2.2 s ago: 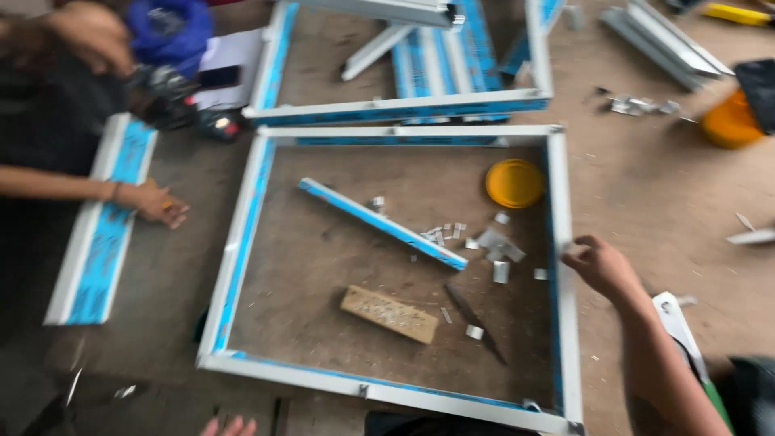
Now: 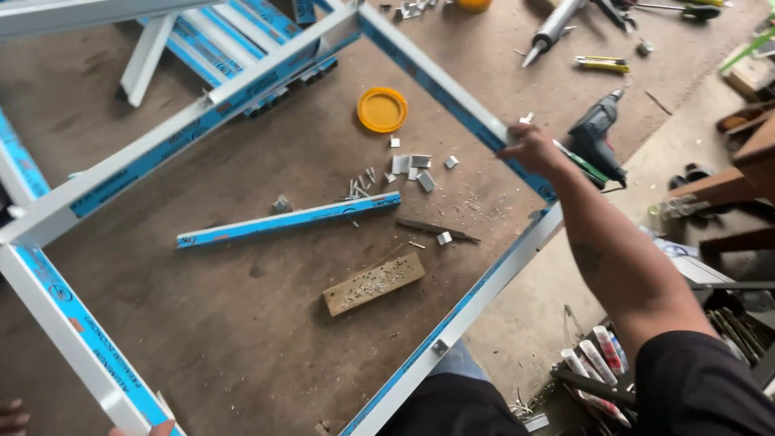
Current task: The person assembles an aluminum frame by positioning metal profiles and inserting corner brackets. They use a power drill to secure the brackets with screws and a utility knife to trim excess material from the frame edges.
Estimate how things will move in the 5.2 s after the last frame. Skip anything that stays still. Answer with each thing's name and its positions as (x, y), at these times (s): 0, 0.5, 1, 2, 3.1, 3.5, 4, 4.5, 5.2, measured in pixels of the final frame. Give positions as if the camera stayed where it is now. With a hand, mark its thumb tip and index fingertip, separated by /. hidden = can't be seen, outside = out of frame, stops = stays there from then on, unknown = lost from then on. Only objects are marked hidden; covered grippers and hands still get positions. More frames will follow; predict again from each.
square aluminum frame with blue film and brackets: (303, 242) (273, 195) (300, 220) (324, 198) (323, 193) (329, 201) (323, 213) (322, 206) (315, 201)
right hand: (497, 161)/(502, 147) (497, 57)/(488, 67) (450, 60)/(465, 54) (372, 52)/(365, 41) (439, 206)/(447, 169) (450, 206)/(447, 178) (444, 174)/(435, 155) (437, 171)/(430, 153) (431, 220)/(418, 209)

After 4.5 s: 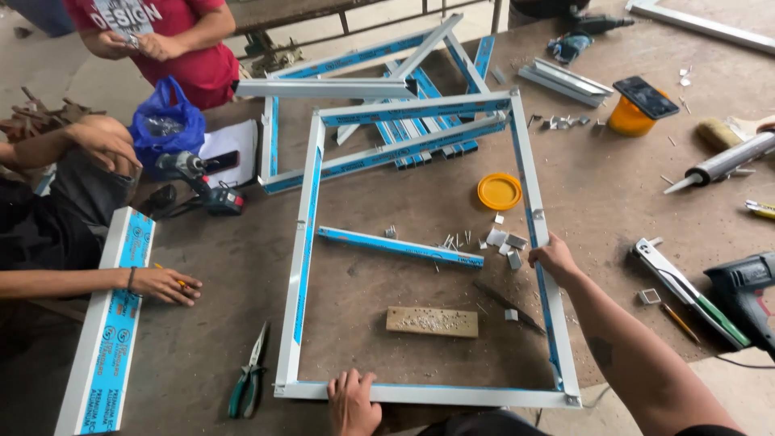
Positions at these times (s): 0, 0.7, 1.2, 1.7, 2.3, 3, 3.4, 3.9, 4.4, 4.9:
square aluminum frame with blue film and brackets: (421, 248) (418, 243) (415, 245) (420, 234) (408, 233) (408, 229) (407, 237) (412, 244) (424, 251) (424, 230)
small aluminum angle bracket: hidden hidden (490, 240) (458, 265) (408, 398) (412, 394) (454, 371) (503, 343) (550, 318) (573, 291)
left hand: (369, 403)/(372, 381) (366, 404)/(370, 393) (366, 404)/(370, 392) (366, 413)/(369, 399) (367, 392)/(370, 379) (374, 409)/(377, 385) (375, 408)/(382, 389) (292, 331)/(275, 313) (313, 331)/(311, 328) (318, 374)/(313, 365)
right hand: (531, 258)/(531, 242) (507, 296)/(500, 283) (495, 232)/(482, 225) (459, 266)/(457, 267) (414, 397)/(413, 397) (418, 395)/(413, 393) (430, 398)/(423, 396) (576, 330)/(578, 333) (544, 314)/(549, 317) (574, 291)/(575, 292)

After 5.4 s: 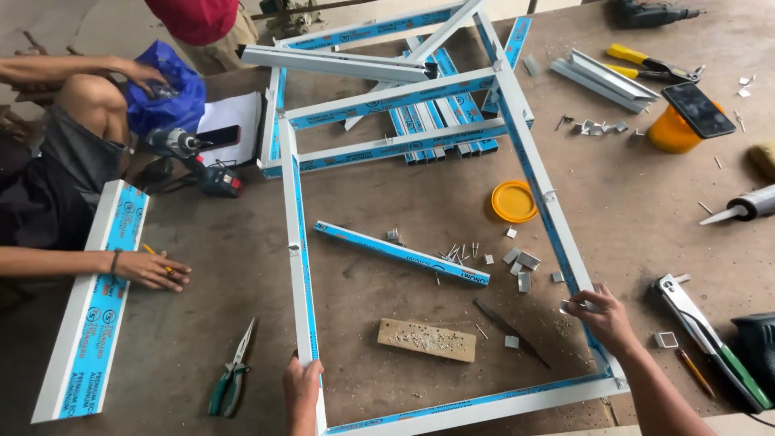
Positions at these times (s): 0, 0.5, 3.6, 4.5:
square aluminum frame with blue film and brackets: (430, 254) (406, 233) (409, 201) (422, 239)
small aluminum angle bracket: (567, 306) (544, 305) hidden outside
left hand: (317, 367)/(314, 371) (297, 352)/(295, 354) (337, 381)/(348, 377) (311, 419)/(287, 422)
right hand: (566, 305)/(567, 308) (543, 304)/(548, 304) (596, 240)/(593, 237) (536, 276)/(552, 264)

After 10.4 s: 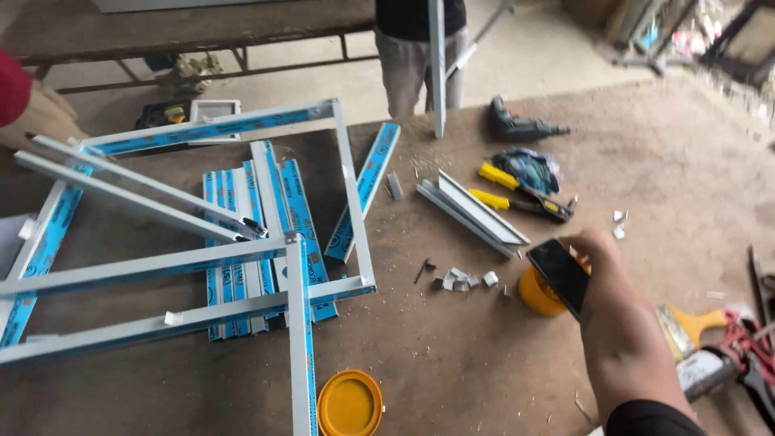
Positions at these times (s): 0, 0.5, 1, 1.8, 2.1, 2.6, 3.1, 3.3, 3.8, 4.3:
right hand: (564, 250)/(574, 250) (577, 207)/(578, 205) outside/(470, 412) outside outside outside outside outside outside outside

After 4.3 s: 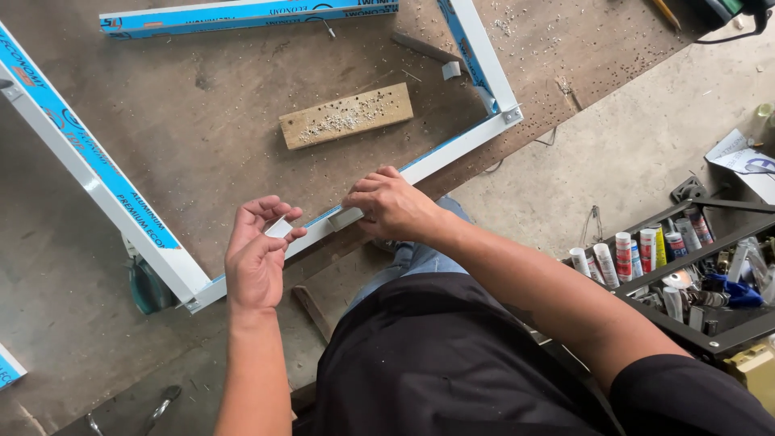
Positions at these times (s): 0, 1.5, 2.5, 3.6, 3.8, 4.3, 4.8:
small aluminum angle bracket: (279, 229) (315, 213) (325, 208) (335, 216) stops
small gray tape measure: (346, 218) (341, 213) (345, 211) (357, 211) (361, 209) (369, 201) (365, 204)
left hand: (280, 244)/(275, 205) (309, 224)/(318, 207) (318, 221)/(330, 196) (366, 255)/(345, 219) (371, 254)/(346, 219) (372, 250)/(342, 216) (369, 252)/(338, 215)

